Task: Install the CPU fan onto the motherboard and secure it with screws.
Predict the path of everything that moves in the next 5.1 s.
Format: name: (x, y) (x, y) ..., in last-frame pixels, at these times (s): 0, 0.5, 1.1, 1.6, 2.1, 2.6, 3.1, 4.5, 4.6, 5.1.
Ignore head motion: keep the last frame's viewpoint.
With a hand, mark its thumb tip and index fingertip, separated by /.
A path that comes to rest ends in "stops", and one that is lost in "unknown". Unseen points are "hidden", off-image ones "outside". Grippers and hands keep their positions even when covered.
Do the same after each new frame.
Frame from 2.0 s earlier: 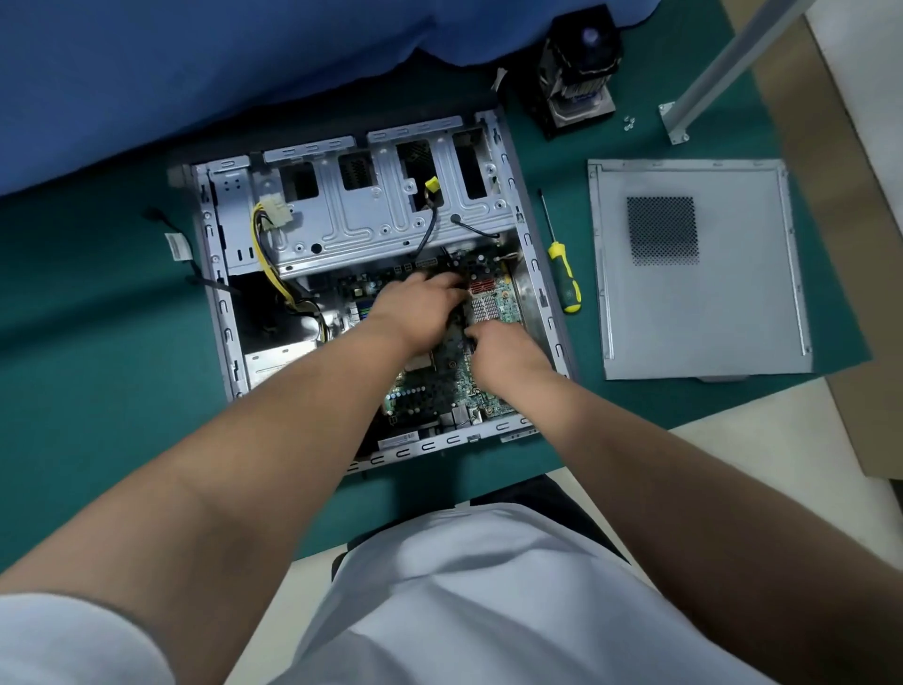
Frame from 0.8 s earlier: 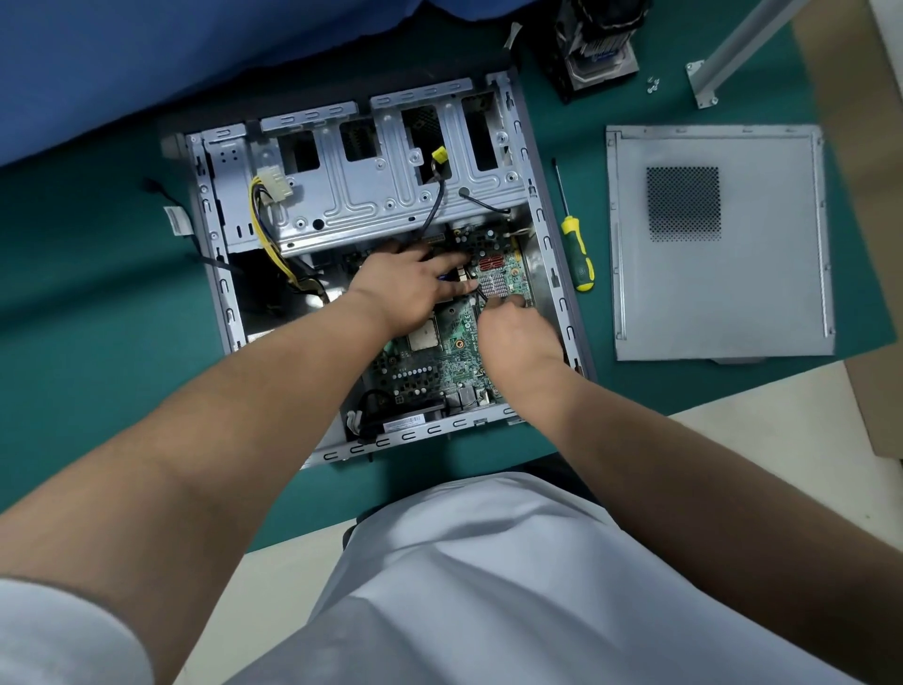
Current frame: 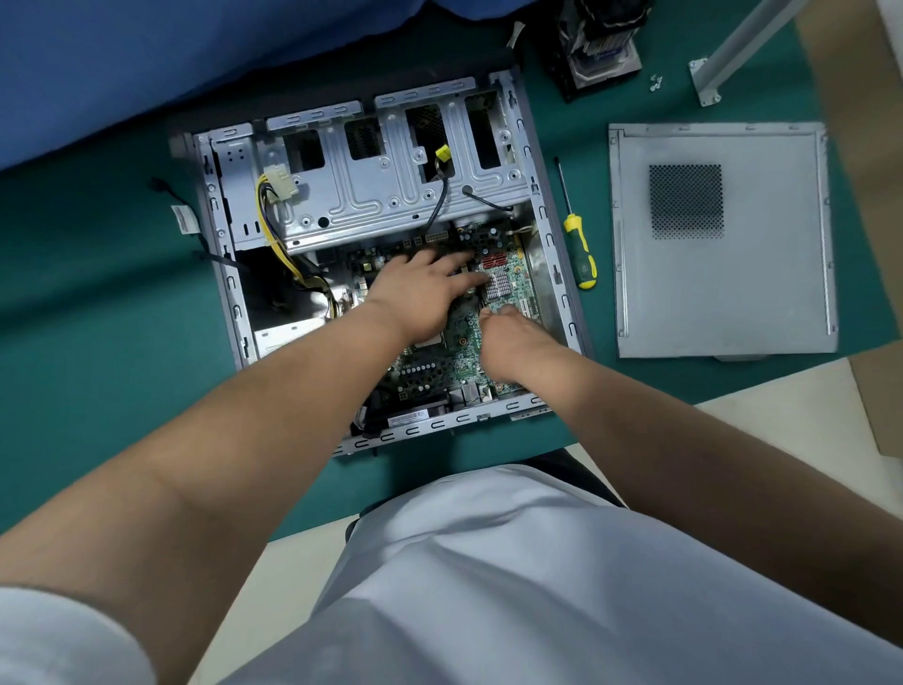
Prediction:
thick black cable with orange plug: (478, 302) (485, 324) (487, 332) (483, 328) (482, 306) (488, 332) stops
thin cable with green plug: (488, 202) (488, 202) (488, 202) (488, 202) (488, 202) (487, 206) (482, 197) (496, 184) stops
left hand: (438, 303)/(486, 273) (450, 312)/(492, 302) (452, 316)/(496, 305) (463, 317)/(489, 298) (442, 314)/(471, 291) (420, 247)/(400, 187) (417, 255)/(396, 184) (419, 256)/(399, 180) (421, 254)/(401, 181) (416, 228)/(405, 174)
right hand: (510, 355)/(492, 315) (522, 371)/(504, 346) (521, 375)/(506, 352) (515, 386)/(501, 349) (492, 350)/(482, 330) (493, 206)/(496, 198) (501, 202)/(489, 196) (534, 190)/(515, 174) (515, 195)/(497, 179) (525, 205)/(502, 185)

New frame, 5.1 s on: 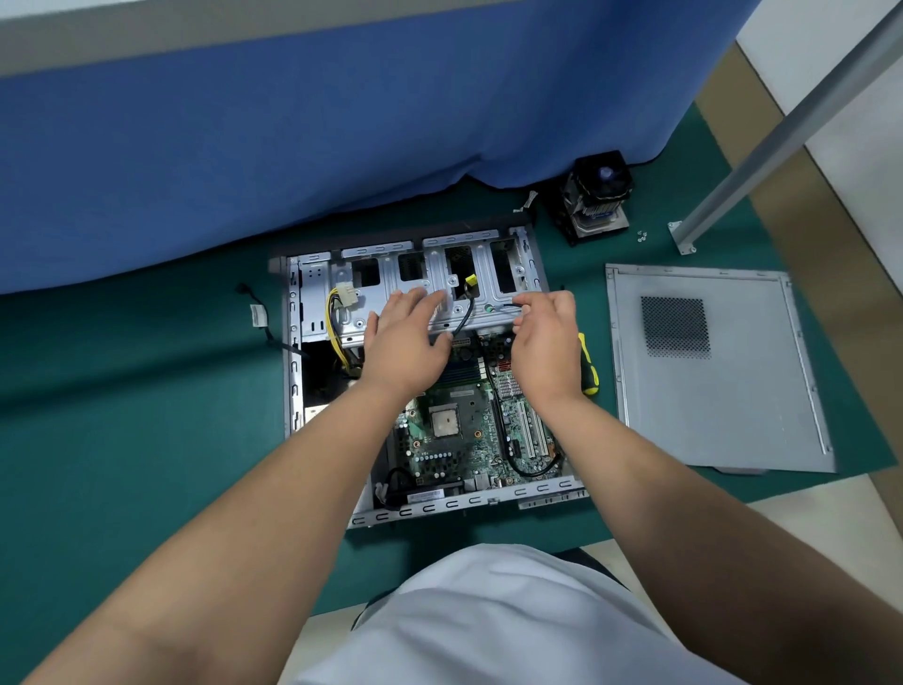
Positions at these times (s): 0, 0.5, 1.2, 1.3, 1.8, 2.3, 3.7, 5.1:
thin cable with green plug: (508, 305) (499, 314) (498, 310) (497, 312) (499, 302) (484, 318) (405, 372) (400, 343)
left hand: (445, 331)/(440, 290) (493, 305)/(496, 299) (471, 320)/(468, 285) (452, 334)/(441, 285) (445, 352)/(429, 288) (449, 341)/(443, 308) (345, 372)/(348, 330) (341, 374)/(353, 330)
right hand: (533, 318)/(515, 302) (521, 318)/(507, 310) (503, 306)/(497, 315) (504, 306)/(499, 315) (514, 306)/(506, 306) (481, 315)/(479, 319) (397, 373)/(399, 369) (397, 356)/(394, 351)

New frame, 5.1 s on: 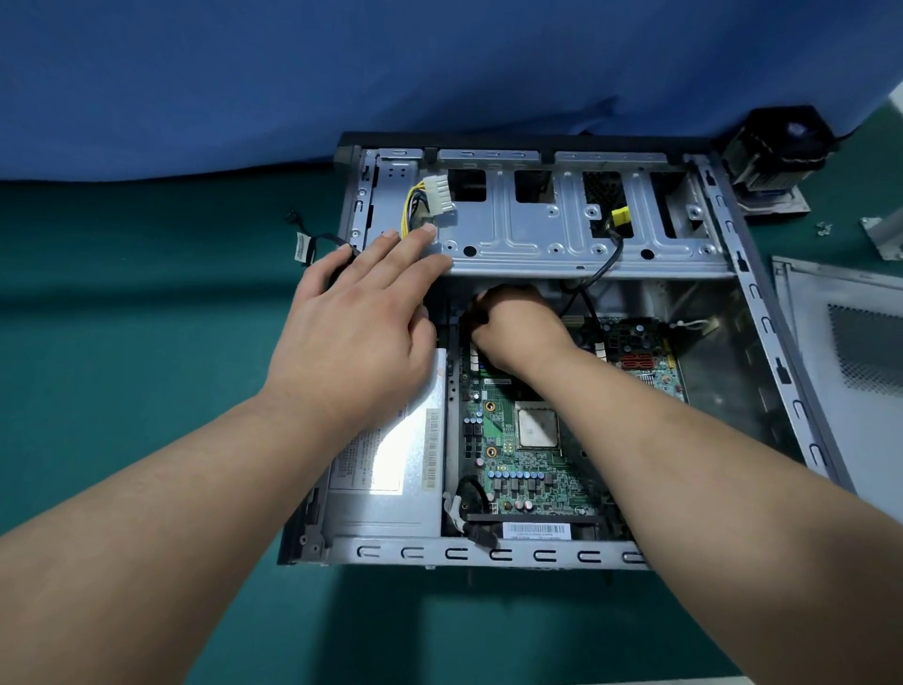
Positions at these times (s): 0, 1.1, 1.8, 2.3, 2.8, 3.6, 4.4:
black cable with yellow plug: (611, 263) (611, 263) (611, 263) (603, 262) (621, 247) (630, 324) (620, 375)
left hand: (417, 308)/(442, 252) (415, 311)/(444, 252) (416, 311)/(443, 253) (413, 312)/(437, 253) (410, 316)/(436, 258) (581, 378)/(607, 341) (632, 367)/(631, 371)
right hand: (479, 326)/(473, 321) (499, 388)/(460, 334) (497, 394)/(463, 337) (617, 219)/(639, 245) (634, 240)/(639, 224) (634, 327)/(649, 306) (648, 221)/(631, 195)

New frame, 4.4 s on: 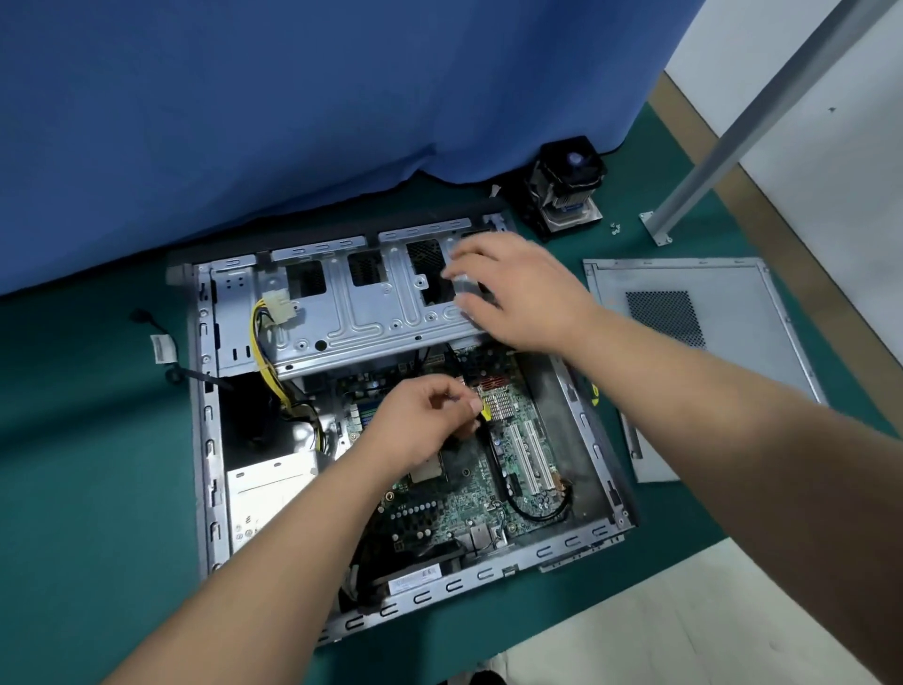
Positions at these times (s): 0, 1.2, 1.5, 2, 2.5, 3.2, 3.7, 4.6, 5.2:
black cable with yellow plug: (476, 407) (495, 383) (505, 368) (512, 366) stops
left hand: (477, 406)/(477, 410) (504, 387)/(499, 382) (513, 367)/(506, 363) (525, 366)/(508, 359) (520, 372)/(507, 369) (523, 371)/(508, 369) (524, 372)/(508, 373) (521, 366)/(506, 354) (520, 369)/(509, 359)
right hand: (461, 292)/(447, 267) (440, 286)/(407, 249) stops

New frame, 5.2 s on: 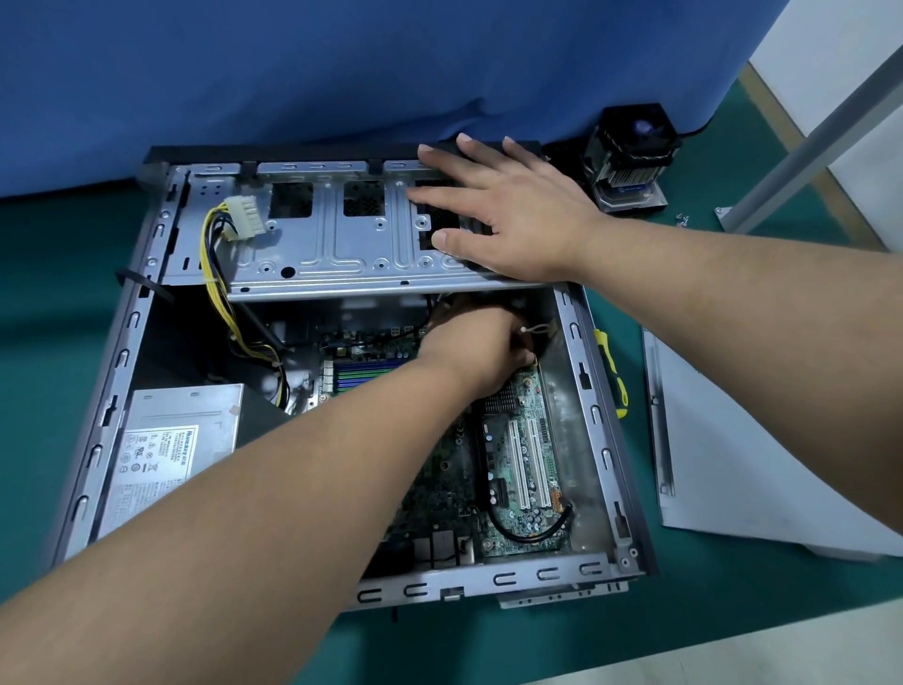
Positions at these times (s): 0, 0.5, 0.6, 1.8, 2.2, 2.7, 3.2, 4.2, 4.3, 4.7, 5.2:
black cable with yellow plug: (526, 362) (522, 371) (521, 372) (479, 390) (451, 345) (457, 338) (467, 353) (484, 386) stops
thin black cable with white label: (134, 278) (134, 278) (134, 278) (134, 278) (134, 278) (134, 278) (134, 278) (101, 254) (97, 253) (65, 221) (241, 189)
left hand: (534, 355)/(523, 344) (525, 388)/(543, 338) (523, 387)/(541, 338) (427, 345)/(439, 327) (408, 344)/(452, 324) (396, 364)/(466, 337) (400, 369)/(473, 341) (150, 287)/(145, 303) (160, 270)/(170, 304) (125, 261)/(124, 242) (261, 369)/(290, 363)
right hand: (439, 230)/(413, 185) (440, 229)/(413, 184) (439, 230)/(412, 185) (453, 254)/(457, 239) (484, 390)/(472, 364) (501, 379)/(476, 366) (476, 394)/(469, 391) (467, 325)/(460, 239) (466, 327)/(460, 242) (459, 323)/(458, 245) (275, 211)/(230, 291)

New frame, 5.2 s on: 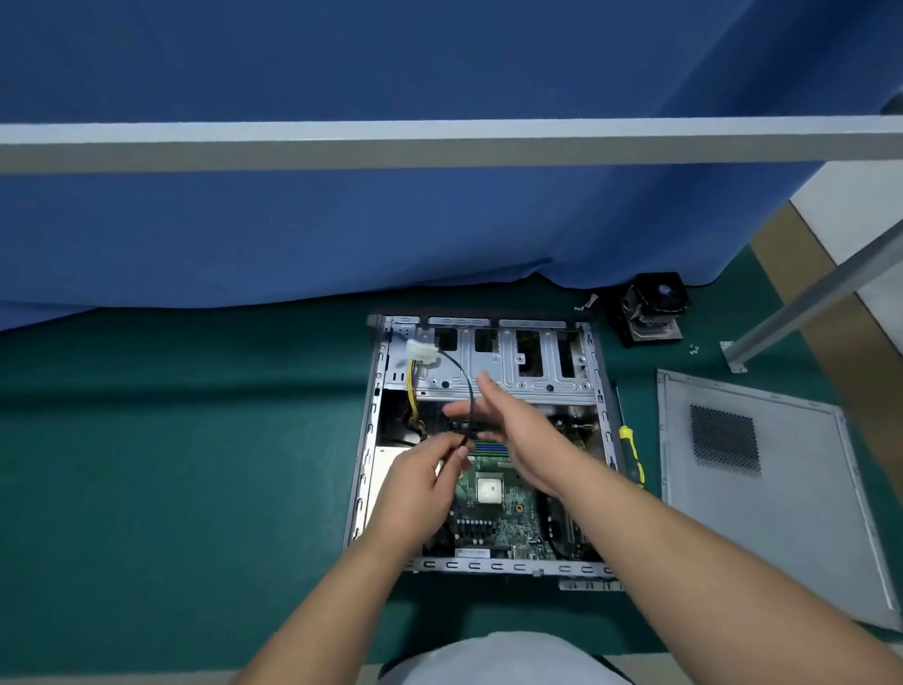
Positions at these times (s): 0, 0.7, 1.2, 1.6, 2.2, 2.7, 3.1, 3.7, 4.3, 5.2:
thin black cable with white label: (454, 362) (499, 379) (495, 369) (475, 366) (476, 379) (464, 375) (477, 380) (477, 403) (485, 397) (547, 388)
left hand: (464, 448)/(474, 446) (379, 418)/(410, 400) (386, 403)/(406, 394) (377, 364)/(379, 362) (491, 410)/(502, 407) (529, 398)/(531, 386) (529, 392)/(532, 391) (533, 428)/(538, 426) (557, 438)/(558, 437) (577, 415)/(578, 413)
right hand: (475, 379)/(447, 409) (582, 348)/(570, 354) (572, 369)/(575, 357) (555, 377)/(556, 381) (536, 385)/(531, 382) (534, 391)/(528, 387) (548, 393)/(543, 392) (529, 369)/(518, 333) stops

